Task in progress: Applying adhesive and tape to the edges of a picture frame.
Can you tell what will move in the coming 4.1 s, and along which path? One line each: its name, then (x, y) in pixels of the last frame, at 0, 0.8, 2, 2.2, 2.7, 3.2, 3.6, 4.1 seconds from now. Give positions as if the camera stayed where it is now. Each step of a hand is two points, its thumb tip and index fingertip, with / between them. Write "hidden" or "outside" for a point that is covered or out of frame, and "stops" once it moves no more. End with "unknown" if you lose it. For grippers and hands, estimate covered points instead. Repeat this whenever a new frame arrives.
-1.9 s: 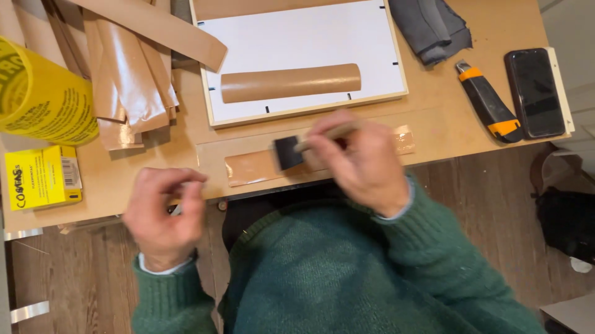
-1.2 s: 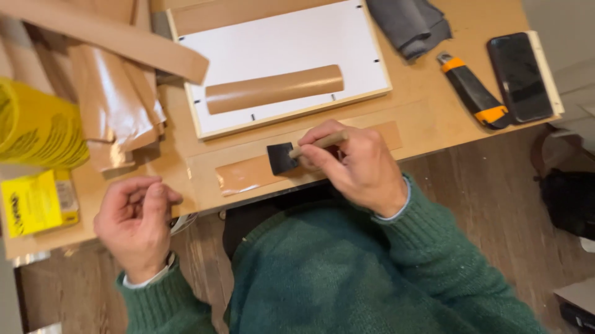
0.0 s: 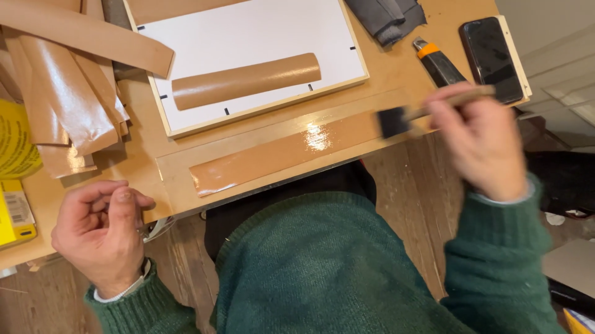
black foam brush with wooden handle: (423, 111) (216, 164) (194, 136) (131, 173) (151, 189) (414, 123) (332, 127) (420, 119)
left hand: (122, 183)/(121, 189) (97, 191)/(102, 191) (80, 201)/(93, 197) (77, 199)/(89, 195) (74, 202)/(86, 198) (75, 199)/(90, 202) (71, 196)/(89, 202) (69, 194)/(87, 199)
right hand: (424, 113)/(418, 108) (191, 189)/(214, 179) (184, 165)/(193, 144) (123, 204)/(139, 179) (135, 222)/(151, 199) (418, 107)/(416, 121) (350, 113)/(353, 116) (430, 104)/(430, 109)

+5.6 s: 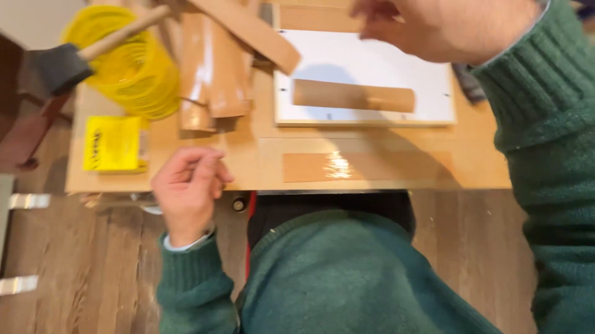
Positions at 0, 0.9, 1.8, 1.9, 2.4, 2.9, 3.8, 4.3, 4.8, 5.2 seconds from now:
wet brown paper tape strip: (367, 166) (367, 166) (367, 166) (384, 172) (376, 172) (386, 151) (368, 122) (373, 116) stops
short curled brown tape strip: (353, 96) (379, 70) (388, 66) stops
left hand: (212, 157)/(217, 155) (215, 154)/(219, 154) (208, 145)/(209, 153) (207, 145)/(208, 150) (207, 147)/(207, 153) (343, 209)/(331, 170) (286, 116)/(274, 90) (290, 116)/(280, 92) (290, 115)/(280, 94) (374, 195)/(346, 133)

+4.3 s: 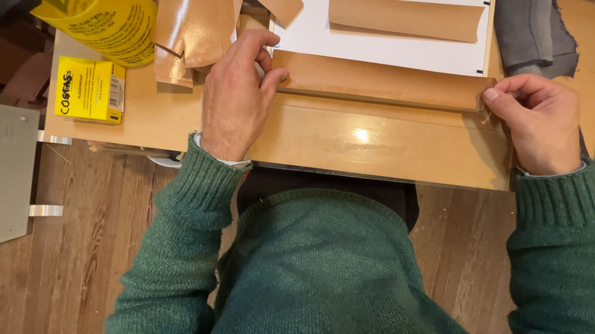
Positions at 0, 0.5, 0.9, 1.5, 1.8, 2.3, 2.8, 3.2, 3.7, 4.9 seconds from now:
wet brown paper tape strip: (381, 82) (379, 83) (375, 81) (378, 85) (379, 82) (392, 84) (388, 82) (402, 81) (414, 81) (410, 80)
left hand: (283, 73)/(271, 42) (282, 71)/(269, 44) (365, 174)/(339, 98) (363, 175)/(335, 93) (361, 174)/(334, 92) (353, 167)/(314, 88) (416, 198)/(406, 113) (389, 173)/(368, 98) (396, 176)/(376, 98) (371, 172)/(352, 96)
right hand: (491, 94)/(491, 99) (491, 97)/(491, 98) (495, 93)/(496, 96) (501, 93)/(503, 92) (503, 95)/(505, 99) (505, 98)/(505, 101) (499, 99)/(499, 99) (500, 98)/(498, 99) (499, 99)/(499, 97) (477, 103)/(497, 106)

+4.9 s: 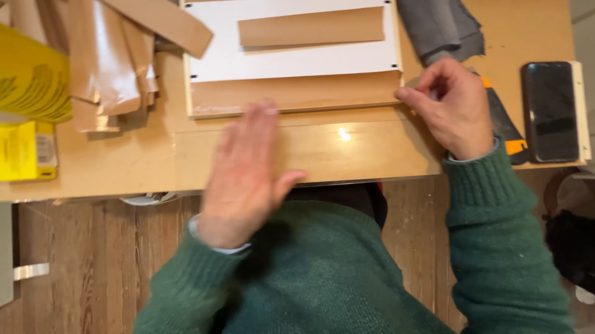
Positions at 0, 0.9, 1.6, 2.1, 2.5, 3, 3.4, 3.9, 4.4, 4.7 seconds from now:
left hand: (307, 180)/(271, 112) (147, 187)/(129, 228) (165, 125)/(153, 126) (190, 111)/(186, 113) (189, 115)/(186, 117) (186, 113)/(187, 117) (183, 111)/(182, 114) (183, 113)/(182, 115) (185, 107)/(183, 114) (189, 107)/(184, 114)
right hand: (400, 91)/(419, 91) (187, 128)/(201, 80) (439, 96)/(460, 76) (402, 101)/(407, 92) (278, 115)/(287, 110) (242, 110)/(252, 110) (387, 99)/(395, 92) (289, 108)/(294, 101) (318, 103)/(325, 93) (445, 68)/(457, 62)

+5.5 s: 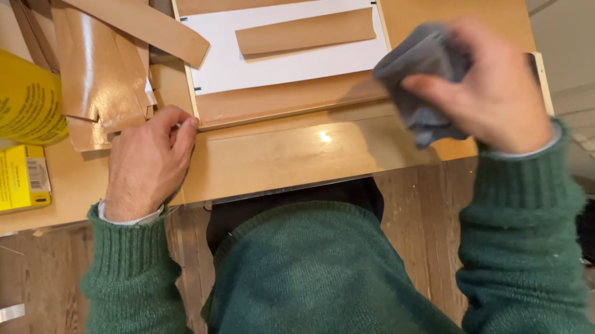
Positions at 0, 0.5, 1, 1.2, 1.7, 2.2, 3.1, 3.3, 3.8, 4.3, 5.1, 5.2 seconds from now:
gray cloth: (426, 79) (208, 93) (401, 70) (397, 69) (206, 87) (287, 81) (453, 31) stops
left hand: (193, 116)/(188, 126) (199, 115)/(196, 121) (198, 112)/(192, 122) (195, 115)/(193, 120) (193, 117)/(189, 121) (192, 119)/(191, 122) (198, 121)/(187, 127) (196, 120)/(188, 129) (193, 122)/(187, 126) (191, 127)/(187, 134) (200, 127)/(195, 131) (201, 127)/(194, 132)
right hand: (410, 76)/(435, 43) (206, 107)/(228, 78) (395, 52)/(424, 41) (389, 53)/(418, 40) (200, 88)/(217, 67) (272, 86)/(293, 34) (406, 61)/(417, 60) (401, 60)/(413, 59) (390, 88)/(400, 81) (230, 115)/(230, 106) (220, 140)/(207, 119) (222, 165)/(210, 126)

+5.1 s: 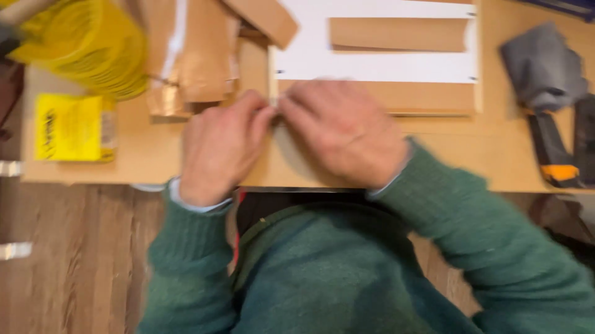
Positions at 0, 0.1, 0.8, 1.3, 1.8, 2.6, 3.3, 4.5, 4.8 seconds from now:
wet brown paper tape strip: (390, 97) (390, 97) (390, 97) (390, 97) (390, 97) (390, 97) (390, 97) (465, 35) (445, 38)
wooden picture frame with white backing: (375, 48) (375, 48) (375, 48) (375, 48) (375, 48) (375, 48) (374, 32) (376, 28) (363, 30)
long matte brown tape strip: (264, 17) (264, 17) (264, 17) (264, 17) outside stops
left hand: (274, 109)/(265, 111) (274, 108)/(264, 112) (266, 106)/(252, 107) (244, 119)/(238, 104) (234, 140)/(222, 124) (383, 70)/outside outside outside outside
right hand: (295, 127)/(287, 102) (291, 152)/(288, 110) (516, 120)/(562, 82) (421, 52)/(433, 23) outside (434, 106)/(400, 127) (395, 102)/(356, 122) (452, 25)/(440, 54) (429, 17)/(435, 45)

